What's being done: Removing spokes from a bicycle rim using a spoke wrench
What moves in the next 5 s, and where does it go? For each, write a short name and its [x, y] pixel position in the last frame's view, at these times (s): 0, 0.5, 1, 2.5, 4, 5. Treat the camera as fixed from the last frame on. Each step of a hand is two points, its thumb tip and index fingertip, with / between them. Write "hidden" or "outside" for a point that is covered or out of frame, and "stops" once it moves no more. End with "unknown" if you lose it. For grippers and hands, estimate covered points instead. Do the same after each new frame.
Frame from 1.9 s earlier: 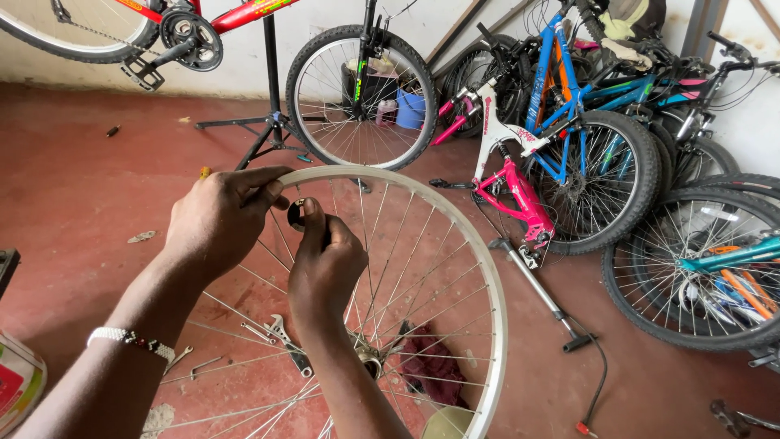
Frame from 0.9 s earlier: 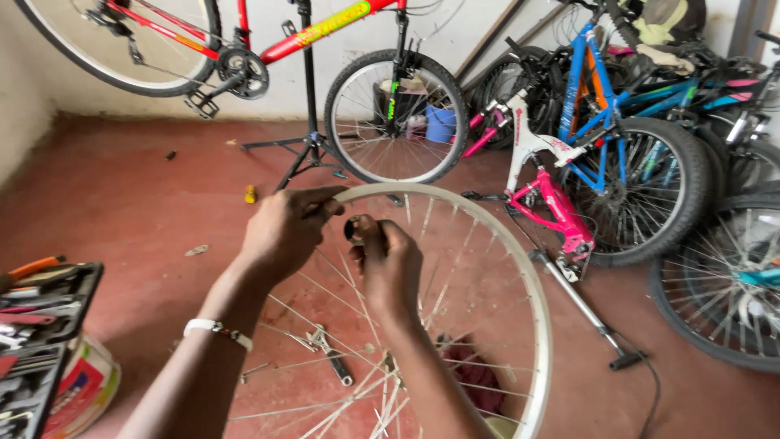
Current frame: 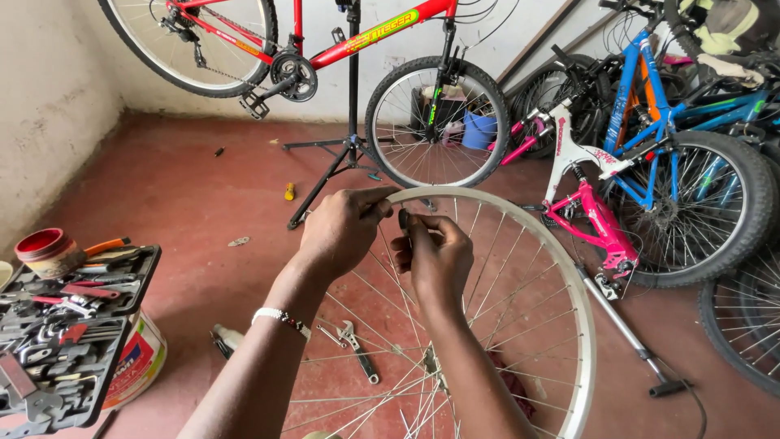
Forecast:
small round spoke wrench: [405, 219] [405, 217] [403, 220] [442, 218] [424, 216] [425, 217]
left hand: [382, 200]/[391, 187] [381, 202]/[390, 187] [380, 203]/[390, 188] [424, 187]/[431, 188] [415, 193]/[424, 190] [411, 195]/[419, 186]
right hand: [409, 219]/[404, 223] [391, 223]/[415, 206] [419, 209]/[397, 229] [442, 220]/[444, 219] [415, 220]/[431, 214] [404, 224]/[435, 205]

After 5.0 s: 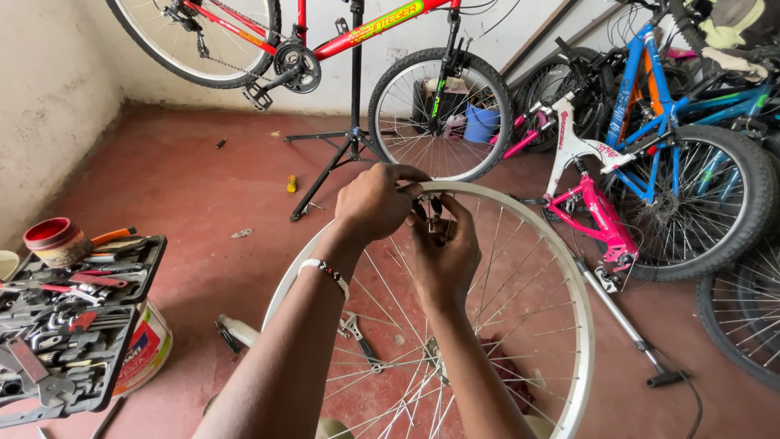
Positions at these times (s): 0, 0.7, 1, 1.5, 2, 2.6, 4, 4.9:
left hand: [419, 186]/[426, 178] [424, 186]/[431, 179] [426, 199]/[431, 182] [432, 202]/[414, 186] [436, 193]/[411, 192] [411, 194]/[422, 194] [413, 191]/[419, 181] [415, 197]/[420, 181]
right hand: [411, 215]/[442, 197] [421, 210]/[438, 199] [425, 214]/[432, 208] [441, 210]/[440, 204] [431, 213]/[437, 212] [413, 219]/[432, 204] [402, 219]/[426, 215] [420, 209]/[422, 217]

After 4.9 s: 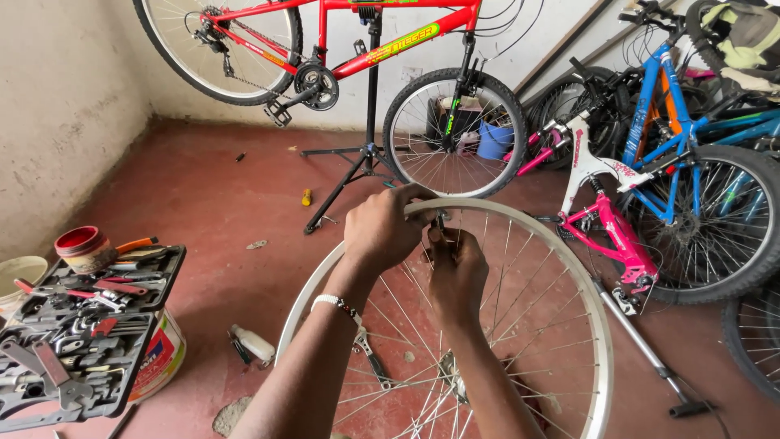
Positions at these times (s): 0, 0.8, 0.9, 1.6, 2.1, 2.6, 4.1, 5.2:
silver spoked bicycle wheel without tire: [447, 366] [450, 366] [453, 366] [450, 369] [451, 366] [448, 358] [457, 363] [468, 365]
small round spoke wrench: [440, 227] [439, 222] [439, 222] [441, 230] [440, 224] [441, 226] [435, 246] [520, 267]
left hand: [429, 215]/[434, 199] [437, 194]/[434, 199] [441, 198]/[439, 203] [439, 215]/[437, 208] [435, 215]/[434, 204] [433, 224]/[432, 202] [432, 220]/[432, 202] [460, 197]/[472, 198]
right hand: [434, 227]/[435, 234] [437, 238]/[423, 246] [441, 240]/[425, 248] [451, 229]/[429, 256] [439, 245]/[427, 253] [451, 229]/[424, 244] [467, 227]/[433, 236] [525, 271]/[524, 264]

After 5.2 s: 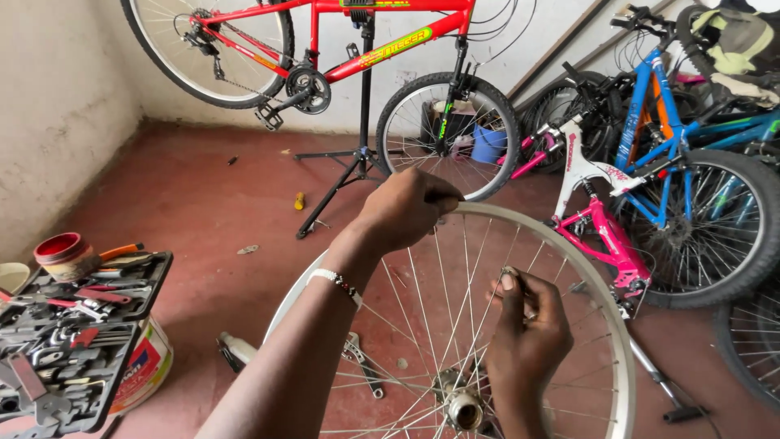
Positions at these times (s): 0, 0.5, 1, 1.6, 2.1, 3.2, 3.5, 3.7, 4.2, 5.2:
silver spoked bicycle wheel without tire: [455, 378] [445, 370] [442, 382] stops
small round spoke wrench: [508, 276] [465, 231] [443, 235] [440, 235] stops
left hand: [447, 203]/[460, 204] [420, 210]/[442, 203] [427, 210]/[439, 206] [424, 212]/[434, 208] [424, 212]/[433, 208] [419, 216]/[427, 208] stops
right hand: [513, 280]/[512, 272] [458, 227]/[463, 229] [429, 246]/[440, 242] [427, 242]/[437, 238] [449, 234]/[447, 236] [442, 236]/[453, 231] [431, 234]/[432, 250] [436, 239]/[451, 232] [440, 237]/[431, 252] [422, 245]/[433, 247]

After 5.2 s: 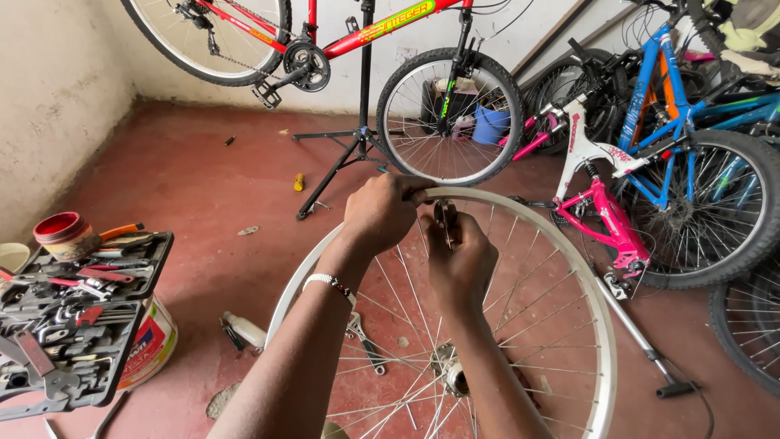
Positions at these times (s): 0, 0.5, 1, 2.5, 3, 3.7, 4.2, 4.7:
small round spoke wrench: [442, 215] [445, 215] [442, 212] [442, 212] [440, 211] [439, 212] [451, 214] [463, 207]
left hand: [421, 191]/[433, 187] [422, 194]/[435, 187] [424, 192]/[437, 186] [425, 194]/[435, 187] [422, 196]/[435, 185] [416, 191]/[424, 187] [411, 191]/[413, 189] [408, 193]/[410, 188]
right hand: [429, 222]/[441, 224] [461, 208]/[451, 223] [435, 209]/[437, 228] [451, 207]/[442, 209] [444, 210]/[438, 223] [456, 202]/[439, 220] [450, 214]/[452, 216] [470, 210]/[473, 210]

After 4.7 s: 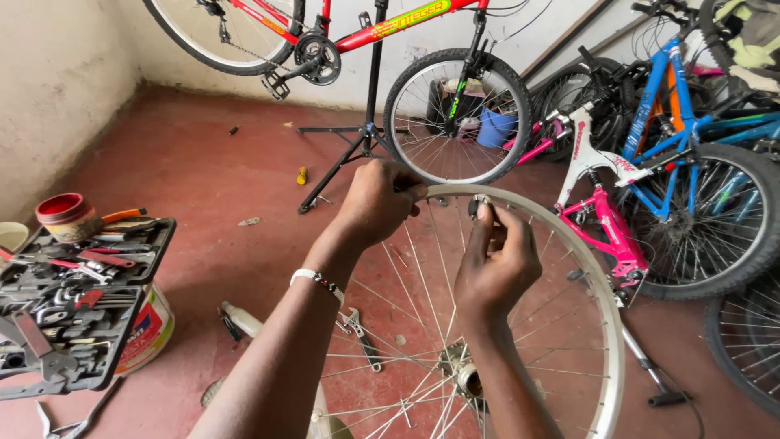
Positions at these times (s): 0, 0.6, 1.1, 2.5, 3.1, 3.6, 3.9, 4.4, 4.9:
silver spoked bicycle wheel without tire: [462, 360] [460, 355] [458, 346] [443, 353] stops
small round spoke wrench: [480, 207] [429, 212] [448, 201] [451, 208] stops
left hand: [423, 191]/[424, 186] [423, 189]/[423, 185] [447, 175]/[448, 167] [442, 187]/[457, 183] [443, 189]/[443, 196] [434, 188]/[440, 182] [438, 181]/[445, 179] [438, 184]/[446, 183] [438, 187]/[445, 184]
right hand: [486, 211]/[490, 210] [419, 222]/[429, 222] [449, 205]/[452, 207] [464, 207]/[461, 210] [453, 221]/[452, 224] [437, 218]/[446, 228] [454, 212]/[447, 225] [439, 218]/[457, 213] [455, 219]/[453, 219]

